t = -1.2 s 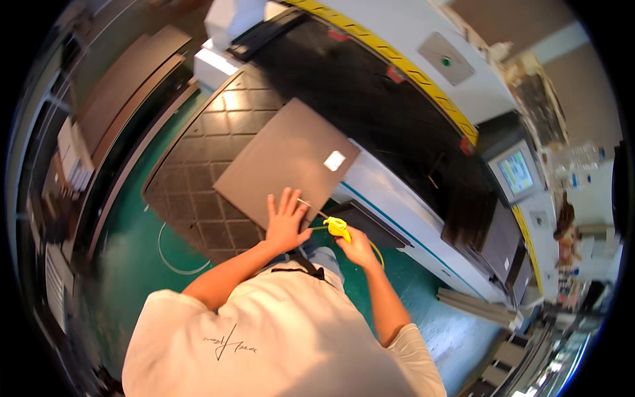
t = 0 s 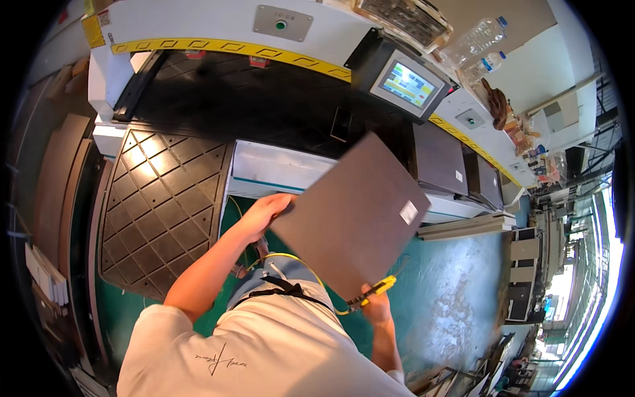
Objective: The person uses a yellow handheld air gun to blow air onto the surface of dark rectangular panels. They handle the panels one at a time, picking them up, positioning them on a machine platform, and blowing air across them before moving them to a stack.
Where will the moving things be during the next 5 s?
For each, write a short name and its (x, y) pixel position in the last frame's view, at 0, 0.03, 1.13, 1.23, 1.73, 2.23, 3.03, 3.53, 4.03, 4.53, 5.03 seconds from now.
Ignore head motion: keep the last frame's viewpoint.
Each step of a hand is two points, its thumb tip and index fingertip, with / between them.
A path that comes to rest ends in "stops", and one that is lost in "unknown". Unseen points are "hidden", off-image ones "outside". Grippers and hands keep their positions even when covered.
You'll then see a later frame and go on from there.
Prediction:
yellow air gun with hose: (380, 287) (388, 284) (430, 246) (430, 248) (412, 270) (423, 294) (379, 225) (351, 239) (316, 242) (227, 264) (148, 252)
dark rectangular panel with white label: (352, 213) (362, 215) (449, 161) (449, 161) (446, 164) (446, 164) (446, 164) (446, 164) (446, 164) (446, 164) hidden
left hand: (287, 198)/(296, 202) (299, 193)/(310, 198) (424, 157)/(408, 146) (425, 158)/(409, 148) (389, 179)/(386, 181) (374, 185)/(376, 189) (273, 198)/(277, 200) (300, 326)/(298, 328) (304, 314)/(292, 306) (276, 289)/(276, 287) (183, 257)/(185, 258)
right hand: (356, 285)/(359, 273) (364, 282)/(366, 271) (424, 262)/(411, 257) (429, 258)/(413, 252) (404, 273)/(399, 273) (411, 292)/(406, 292) (381, 243)/(364, 235) (357, 243)/(344, 249) (327, 260)/(315, 250) (328, 267)/(315, 256) (356, 246)/(359, 250)

